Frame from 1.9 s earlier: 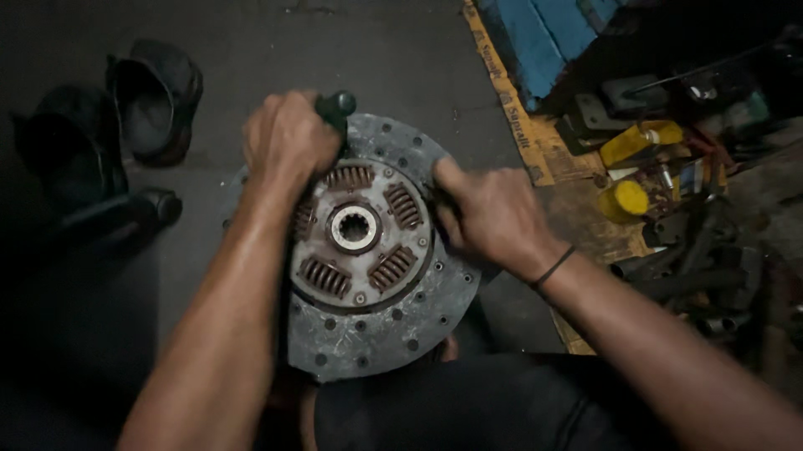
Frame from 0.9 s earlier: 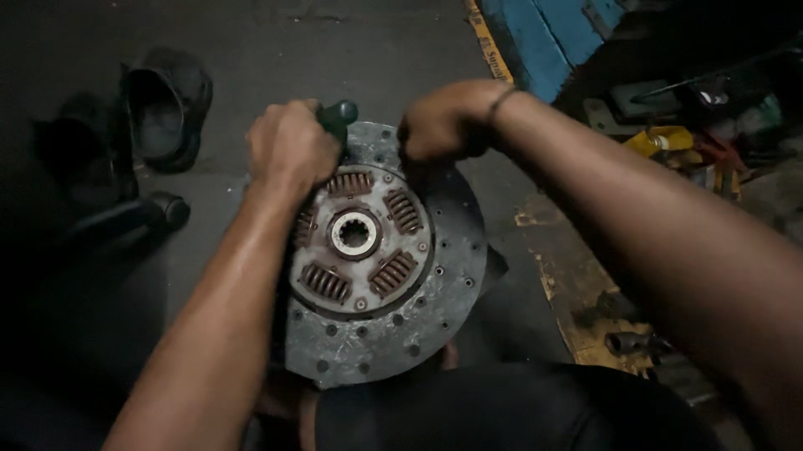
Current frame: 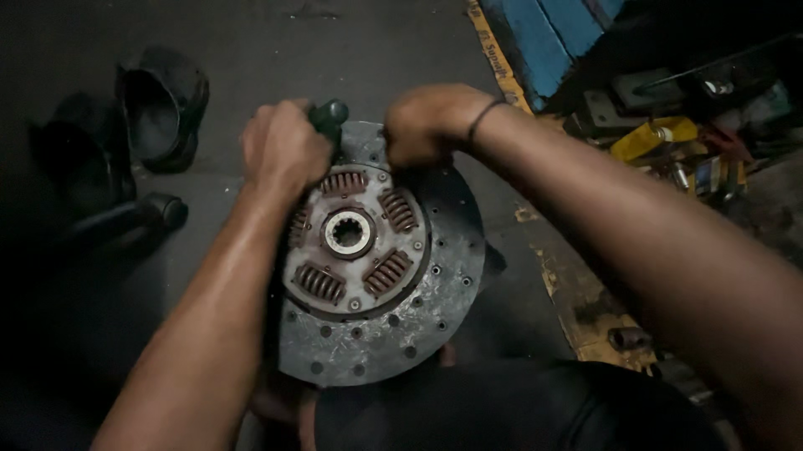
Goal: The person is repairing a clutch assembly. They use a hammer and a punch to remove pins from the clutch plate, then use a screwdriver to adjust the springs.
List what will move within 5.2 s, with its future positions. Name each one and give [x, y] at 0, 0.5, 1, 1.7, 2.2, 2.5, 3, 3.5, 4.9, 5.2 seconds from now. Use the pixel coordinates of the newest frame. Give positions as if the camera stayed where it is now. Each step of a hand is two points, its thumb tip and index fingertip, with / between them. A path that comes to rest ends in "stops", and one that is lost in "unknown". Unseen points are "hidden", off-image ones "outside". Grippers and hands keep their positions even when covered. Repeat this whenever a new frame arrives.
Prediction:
small dark metal tool: [389, 138] [376, 98] [451, 119] [441, 167] [448, 167] [446, 178] [471, 143] [465, 174] [446, 163] [454, 136]
left hand: [317, 136]/[316, 130] [320, 121]/[308, 121] [312, 127]/[310, 123] [317, 128]/[312, 120] [324, 122]/[314, 117] [319, 126]/[313, 116] [313, 134]/[310, 122] [318, 132]/[315, 122] [309, 134]/[312, 122] [312, 135]/[314, 124]
right hand: [395, 160]/[415, 164] [372, 60]/[381, 89] [428, 127]/[430, 130] [438, 197]/[422, 175] [442, 204]/[428, 171] [442, 209]/[432, 178] [452, 152]/[445, 137] [439, 156]/[463, 177] [457, 170]/[459, 166] [447, 141]/[448, 143]

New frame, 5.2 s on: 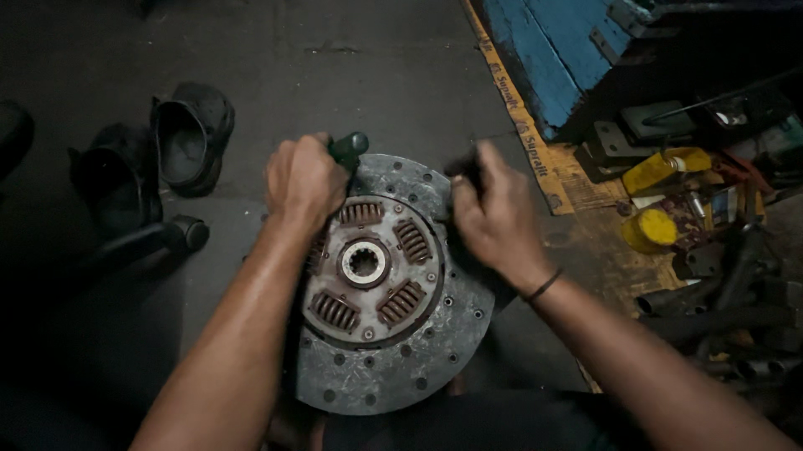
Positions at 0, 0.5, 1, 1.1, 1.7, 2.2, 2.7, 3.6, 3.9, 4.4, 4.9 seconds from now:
green-handled screwdriver: [346, 153] [347, 157] [344, 157] [345, 154] [343, 154] [350, 153] [350, 164] [391, 158] [389, 157] [395, 146] [399, 150]
wooden-handled hammer: hidden hidden hidden hidden hidden hidden hidden hidden hidden [481, 290] [488, 234]
small dark metal tool: [465, 169] [431, 210] [416, 179] [413, 166] [464, 143] [454, 220] [463, 202] hidden hidden hidden hidden
left hand: [330, 166]/[333, 155] [329, 162]/[330, 154] [334, 156]/[330, 155] [332, 161]/[331, 152] [334, 163]/[330, 156] [337, 166]/[334, 153] [350, 134]/[328, 144] [431, 149]/[412, 191] [432, 151]/[390, 160] [427, 137]/[377, 132] [440, 143]/[395, 140]
right hand: [459, 174]/[460, 176] [442, 231]/[444, 214] [426, 200]/[417, 185] [413, 178]/[413, 174] [437, 149]/[444, 155] [455, 231]/[454, 215] [461, 224]/[460, 197] [471, 261]/[475, 276] [422, 272]/[429, 289] [427, 251]/[435, 274] [464, 227]/[466, 249]

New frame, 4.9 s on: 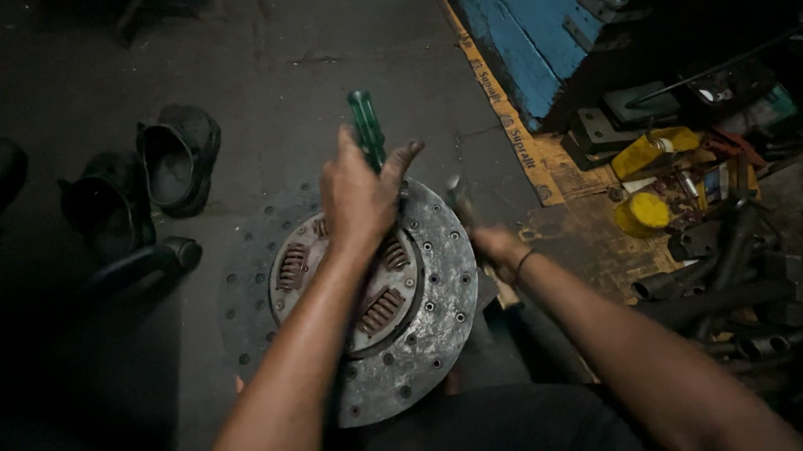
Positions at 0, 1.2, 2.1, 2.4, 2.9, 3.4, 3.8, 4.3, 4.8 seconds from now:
green-handled screwdriver: [375, 157] [392, 151] [417, 155] [416, 154] [424, 154] [414, 154] [390, 143] [391, 145] [396, 147]
wooden-handled hammer: [477, 232] outside outside [437, 11] outside [506, 176] [509, 215] [517, 305] [517, 305]
small dark metal tool: hidden hidden hidden hidden hidden hidden [496, 226] [461, 248] [459, 232]
left hand: [414, 147]/[371, 147] [411, 139]/[390, 165] [433, 144]/[415, 175] [430, 142]/[417, 181] [441, 142]/[421, 186] [426, 138]/[414, 172] [407, 127]/[404, 161] stops
right hand: [452, 226]/[456, 247] [480, 6]/outside outside [473, 55]/outside [496, 44]/[476, 23] [492, 202]/[517, 185] [479, 228]/[491, 223] [454, 258]/[448, 234] [444, 248]/[448, 223]

